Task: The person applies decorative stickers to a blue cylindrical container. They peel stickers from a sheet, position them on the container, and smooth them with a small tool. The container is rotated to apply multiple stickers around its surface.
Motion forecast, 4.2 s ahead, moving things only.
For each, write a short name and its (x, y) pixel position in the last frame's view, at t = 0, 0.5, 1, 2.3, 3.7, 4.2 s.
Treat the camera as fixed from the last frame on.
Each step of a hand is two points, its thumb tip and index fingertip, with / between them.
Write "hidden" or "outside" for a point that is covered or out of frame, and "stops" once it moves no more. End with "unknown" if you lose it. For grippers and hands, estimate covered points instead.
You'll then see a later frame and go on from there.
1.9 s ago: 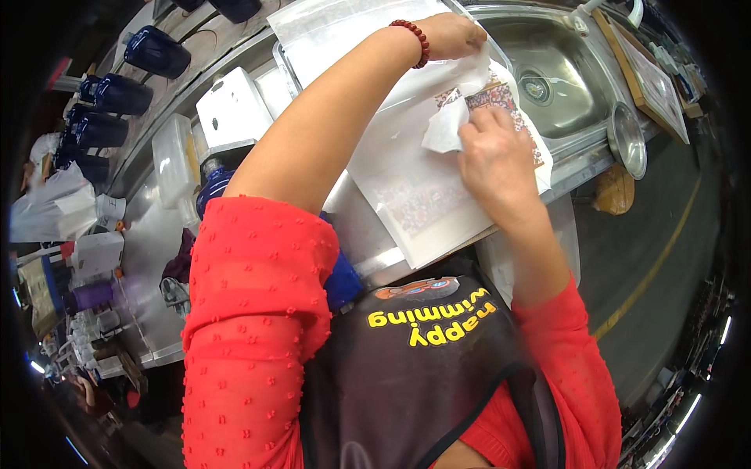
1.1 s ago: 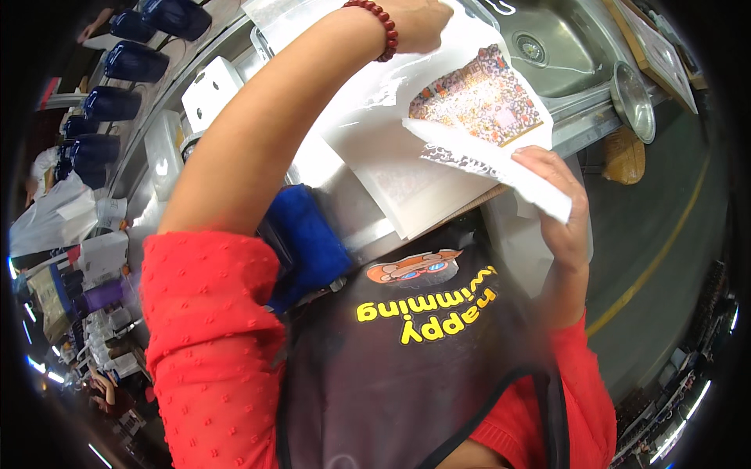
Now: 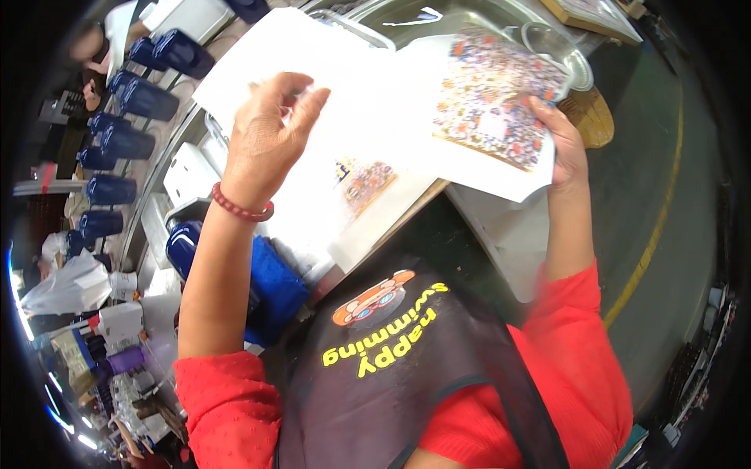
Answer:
small floral decal: (498, 100) (429, 141) (421, 139) (426, 140) outside (287, 79)
large sheet of floral decals: (346, 158) (346, 158) (346, 158) (346, 158) (298, 59) (235, 41)
white translucent cover paper: (329, 117) (329, 117) (329, 117) (301, 124) hidden hidden
small black squeegee: hidden hidden hidden hidden (591, 48) (371, 64)
left hand: (325, 98)/(308, 87) (415, 223)/(414, 175) (416, 217)/(410, 164) (388, 240)/(374, 187) (180, 48)/(181, 49) (125, 10)/(131, 10)
right hand: (537, 102)/(516, 90) (476, 135)/(479, 128) (451, 196)/(449, 165) (466, 158)/(456, 163) outside (329, 43)/(335, 54)

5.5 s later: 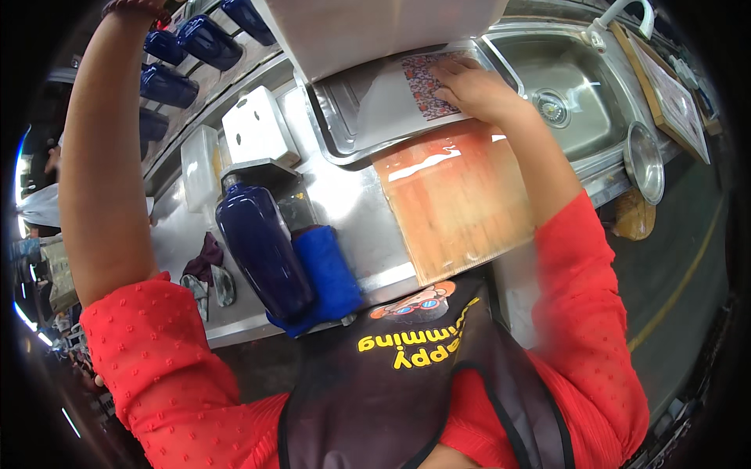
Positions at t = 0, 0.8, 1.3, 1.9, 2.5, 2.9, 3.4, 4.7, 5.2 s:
small floral decal: (437, 84) (449, 81) (449, 81) (534, 182) (533, 185) (541, 201) (544, 186) (516, 210) (502, 201)
large sheet of floral decals: hidden hidden hidden (448, 169) (440, 155) stops
white translucent cover paper: hidden hidden hidden (439, 155) (425, 117) stops
small black squeegee: hidden hidden hidden (575, 164) (579, 171) (582, 177) (587, 187) hidden hidden
right hand: (442, 90)/(438, 69) (467, 37)/(471, 30) (500, 41)/(497, 44) (572, 130)/(551, 121) (562, 175)/(564, 165) (575, 189)/(577, 185) (565, 180)/(569, 182) (555, 212)/(553, 213) (532, 224)/(544, 195)

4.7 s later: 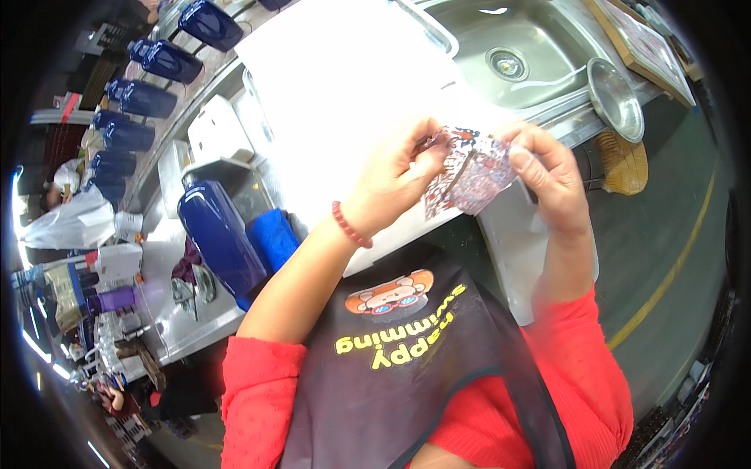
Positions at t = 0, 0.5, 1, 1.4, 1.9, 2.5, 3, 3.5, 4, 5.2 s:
small floral decal: (469, 171) (442, 161) (424, 171) (424, 166) (438, 170) (436, 166) stops
white translucent cover paper: (352, 111) (352, 111) (352, 111) (352, 111) (352, 111) (343, 117) (337, 140) (315, 127) (333, 50) (620, 201)
small black squeegee: hidden hidden (494, 146) (497, 175) hidden hidden hidden hidden hidden hidden
left hand: (442, 155)/(444, 140) (431, 141)/(437, 131) (428, 134)/(429, 143) (423, 119)/(419, 118) (430, 98)/(420, 97) (330, 230)/(318, 212) (362, 271)/(345, 239) (284, 163)/(279, 158) (327, 92)/(319, 82) (589, 280)/(606, 253)
right hand: (509, 160)/(511, 164) (483, 179)/(485, 139) (476, 162)/(470, 159) (481, 189)/(479, 187) (505, 198)/(490, 183) (492, 169)/(473, 152) (411, 217)/(400, 210) (427, 205)/(418, 193) (450, 203)/(444, 190) (621, 262)/(603, 221)

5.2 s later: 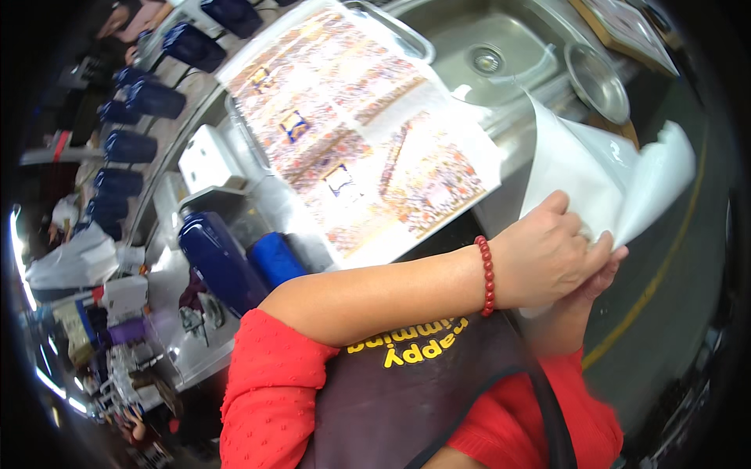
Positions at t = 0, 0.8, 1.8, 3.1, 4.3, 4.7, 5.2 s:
floral decal with blue and gold label: (264, 77) (264, 77) (238, 66) (215, 157) (241, 261) (241, 259) (243, 255)
left hand: (583, 263)/(596, 234) (215, 316)/(207, 293) (228, 299)/(220, 286) (272, 294)/(219, 277) (213, 264)/(218, 262) (200, 247)/(210, 242) (201, 241)/(212, 235)
right hand: (616, 240)/(594, 202) (317, 51)/(295, 29) (245, 45)/(245, 39) (197, 107)/(215, 87) (212, 229)/(224, 208) (214, 220)/(229, 208) (218, 210)/(229, 201)

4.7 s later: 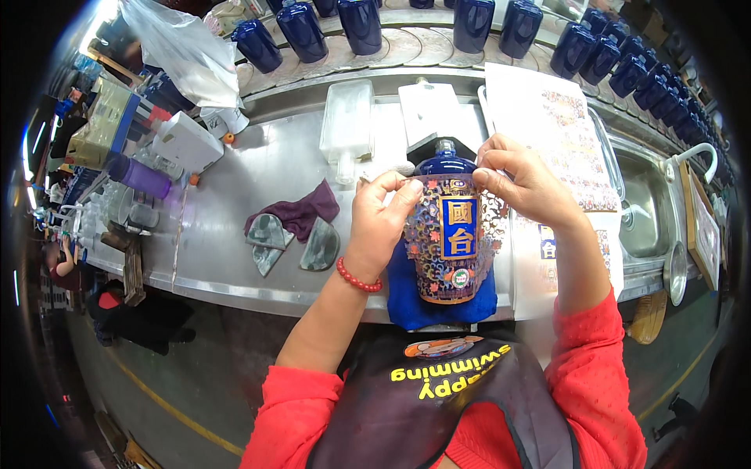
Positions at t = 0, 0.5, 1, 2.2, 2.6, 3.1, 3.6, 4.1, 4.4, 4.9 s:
left hand: (416, 185)/(424, 189) (410, 179)/(422, 183) (445, 255)/(429, 189) (437, 265)/(415, 190) (431, 272)/(414, 194) (434, 284)/(422, 199) (432, 286)/(423, 195) unknown
right hand: (472, 180)/(486, 184) (472, 175)/(482, 176) (468, 249)/(475, 196) (471, 249)/(477, 191) (474, 259)/(479, 194) (467, 277)/(477, 194) (467, 283)/(476, 193) (470, 286)/(481, 184) (466, 266)/(477, 173) (465, 265)/(476, 175)

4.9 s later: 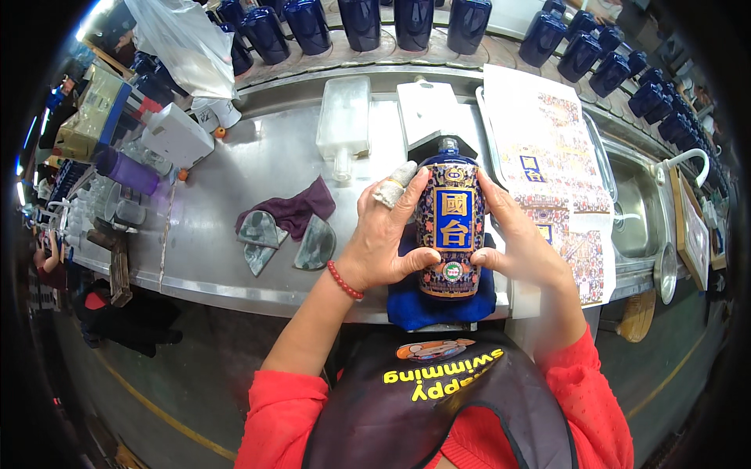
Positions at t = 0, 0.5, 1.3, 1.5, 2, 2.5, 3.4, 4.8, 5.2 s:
floral decal with blue and gold label: (452, 227) (452, 223) (452, 223) (452, 224) (455, 221) (457, 224) (464, 213) (459, 223) (456, 225)
small black squeegee: hidden hidden hidden hidden (480, 228) (460, 320) (504, 272) (496, 277) (492, 276)
left hand: (441, 267)/(422, 174) (437, 281)/(427, 183) (437, 287)/(429, 183) (435, 288)/(424, 182) (443, 296)/(399, 208) (448, 295)/(410, 213) (465, 327)/(439, 252) (462, 229)/(414, 168) (470, 279)/(428, 186)
right hand: (466, 264)/(477, 174) (472, 288)/(483, 176) (475, 294)/(484, 177) (488, 259)/(493, 180) (462, 253)/(457, 247) (476, 319)/(470, 315) (494, 275)/(500, 263) (494, 266)/(501, 261) (493, 264)/(501, 258)

